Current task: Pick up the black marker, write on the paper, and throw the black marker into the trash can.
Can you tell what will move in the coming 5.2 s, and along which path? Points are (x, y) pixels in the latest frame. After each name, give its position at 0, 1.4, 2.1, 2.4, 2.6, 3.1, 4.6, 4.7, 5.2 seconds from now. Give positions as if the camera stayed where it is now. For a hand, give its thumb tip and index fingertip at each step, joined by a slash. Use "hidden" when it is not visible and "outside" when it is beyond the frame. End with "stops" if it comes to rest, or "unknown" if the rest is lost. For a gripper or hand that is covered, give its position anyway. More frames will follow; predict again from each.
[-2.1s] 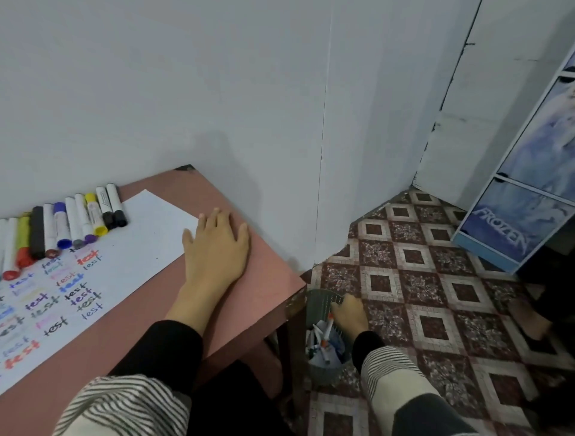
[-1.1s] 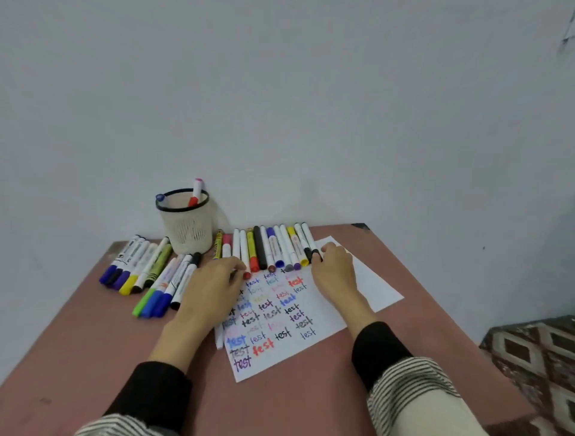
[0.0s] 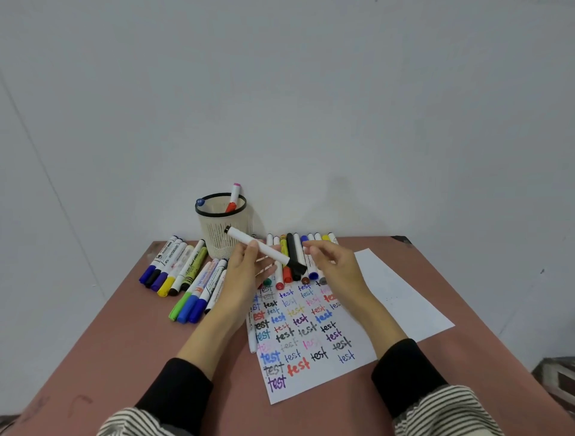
plain white marker with black cap: (265, 250) (331, 282) (326, 265) (360, 258) (369, 268) (365, 275) (365, 273) (365, 273) (371, 273)
left hand: (256, 241)/(266, 242) (331, 289)/(306, 309) (315, 287)/(296, 294) (307, 287)/(302, 294) (303, 276)/(303, 286) (298, 270)/(296, 280) stops
right hand: (310, 247)/(300, 244) (352, 220)/(374, 254) (319, 232)/(300, 238) (368, 230)/(329, 249) (336, 256)/(339, 274) (332, 280)/(343, 298) (335, 277)/(349, 298) (337, 277)/(345, 294) (341, 274)/(346, 295)

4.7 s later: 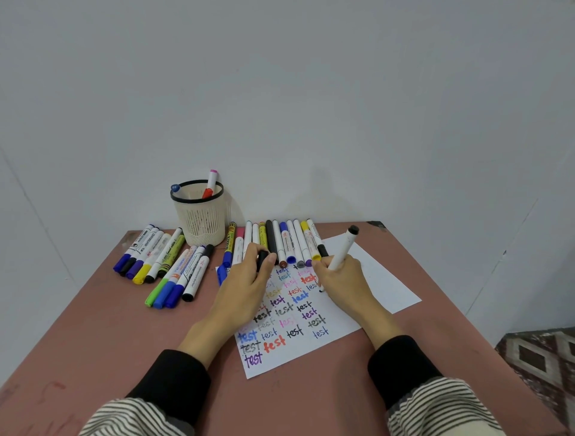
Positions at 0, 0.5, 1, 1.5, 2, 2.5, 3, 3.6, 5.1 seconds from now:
plain white marker with black cap: (340, 255) (345, 254) (342, 255) (349, 251) (305, 236) (295, 239) (284, 238) (286, 236) (517, 425)
left hand: (275, 254)/(272, 264) (275, 256)/(272, 264) (276, 256)/(272, 263) (272, 248)/(273, 253) (234, 235)/(238, 222) (242, 242)/(245, 233) (253, 249)/(255, 238) (252, 241)/(257, 252) (465, 305)/(443, 281)
right hand: (313, 259)/(321, 275) (317, 256)/(322, 276) (315, 259)/(323, 277) (321, 244)/(315, 258) (272, 223)/(277, 231) (278, 234)/(277, 240) (273, 229)/(273, 239) (272, 229)/(271, 238) outside

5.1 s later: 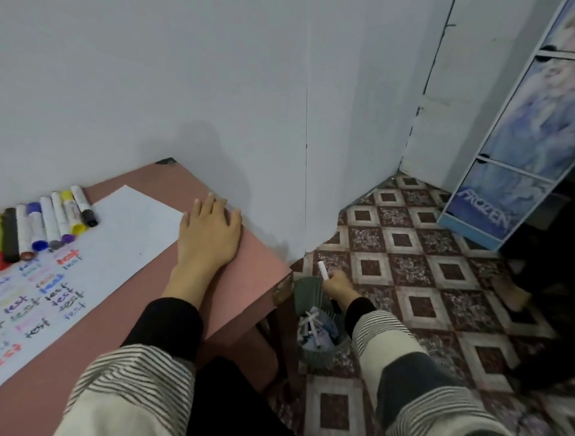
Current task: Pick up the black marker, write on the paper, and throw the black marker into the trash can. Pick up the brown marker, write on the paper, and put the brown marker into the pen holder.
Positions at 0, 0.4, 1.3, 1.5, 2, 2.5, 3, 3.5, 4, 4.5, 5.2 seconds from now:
printed whiteboard marker with dark cap: (84, 205) (84, 205) (84, 205) (78, 199) (54, 183) outside outside (19, 228) (34, 230) (88, 205) (97, 222)
left hand: (234, 208)/(221, 194) (234, 209)/(224, 196) outside outside outside outside outside outside outside outside outside
right hand: (324, 283)/(323, 282) (327, 275)/(330, 265) (77, 206)/(100, 202) (70, 204)/(99, 205) (53, 183)/(66, 192) outside outside outside/(13, 232) (19, 218)/(26, 227) (27, 207)/(37, 219) (46, 242)/(70, 255)

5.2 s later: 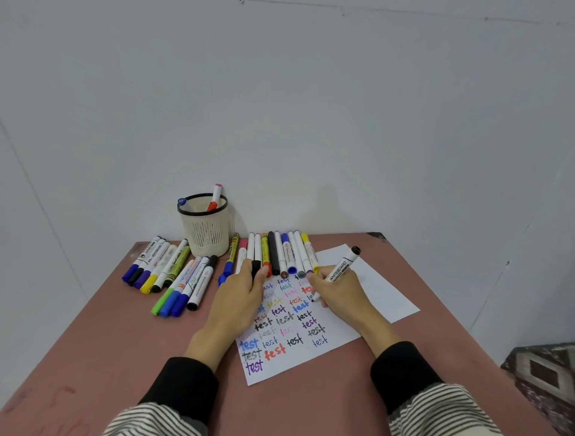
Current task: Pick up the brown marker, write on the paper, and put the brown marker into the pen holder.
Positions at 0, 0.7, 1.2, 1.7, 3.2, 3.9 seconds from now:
printed whiteboard marker with dark cap: (338, 272) (339, 270) (333, 269) (339, 268) (341, 266) (346, 263)
right hand: (308, 273)/(321, 291) (315, 274)/(325, 288) (314, 282)/(323, 290) (316, 276)/(324, 288) (320, 276)/(327, 288) (325, 273)/(335, 284)

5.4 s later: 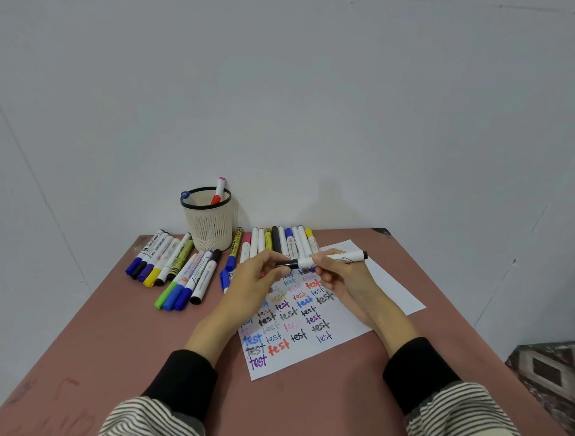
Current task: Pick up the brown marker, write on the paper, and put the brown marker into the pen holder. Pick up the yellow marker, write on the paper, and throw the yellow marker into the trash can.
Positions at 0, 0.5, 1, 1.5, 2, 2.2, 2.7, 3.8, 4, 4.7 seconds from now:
printed whiteboard marker with dark cap: (326, 260) (327, 254) (197, 188) (193, 187) hidden hidden hidden hidden hidden hidden
white marker with yellow cap: (313, 242) (313, 242) (313, 242) (313, 242) (313, 242) (308, 235) (309, 232) (342, 242) (373, 246) (348, 266)
white sheet of paper with test words: (320, 308) (320, 308) (320, 308) (320, 308) (320, 308) (320, 308) (320, 308) (320, 308) (320, 308) (309, 296)
left hand: (287, 265)/(290, 259) (284, 248)/(291, 259) (183, 188)/(187, 182) (192, 184)/(190, 175) (246, 250)/(246, 242) (250, 251)/(252, 245) (264, 250)/(262, 226) (305, 287)/(280, 277) (301, 295)/(273, 271) (289, 282)/(273, 263)
right hand: (311, 258)/(313, 260) (312, 253)/(306, 251) (299, 263)/(298, 243) (292, 271)/(293, 249) (306, 256)/(305, 242) (323, 246)/(328, 251) (325, 240)/(320, 244) (333, 232)/(317, 244) (345, 238)/(352, 244) (317, 259)/(321, 278)

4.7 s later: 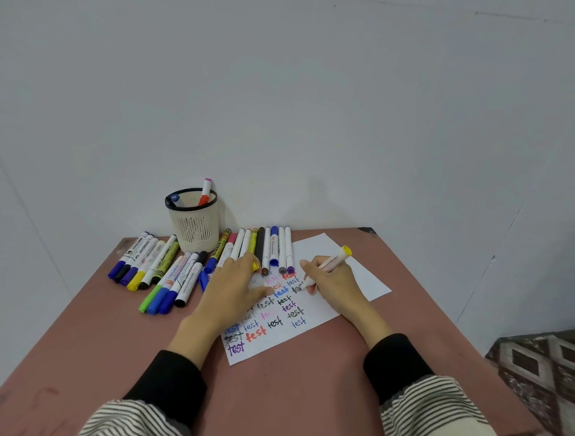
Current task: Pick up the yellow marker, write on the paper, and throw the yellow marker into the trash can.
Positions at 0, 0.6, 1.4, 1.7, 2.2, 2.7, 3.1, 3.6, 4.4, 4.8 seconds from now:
white marker with yellow cap: (327, 267) (320, 269) (320, 268) (325, 265) (322, 266) (320, 258) (318, 243) (313, 228) (312, 241) (427, 251)
left hand: (276, 282)/(260, 264) (275, 286)/(264, 276) (269, 273)/(261, 285) (270, 274)/(260, 286) (272, 275)/(261, 286) (271, 272)/(262, 282) (270, 260)/(273, 263) (278, 268)/(281, 259) (290, 269)/(293, 284) (349, 277)/(349, 267)
right hand: (303, 259)/(307, 278) (295, 272)/(304, 288) (299, 272)/(311, 289) (305, 268)/(313, 281) (303, 271)/(314, 283) (305, 266)/(316, 282) (316, 235)/(314, 261) (309, 234)/(312, 254) (301, 251)/(320, 267) (396, 242)/(405, 261)

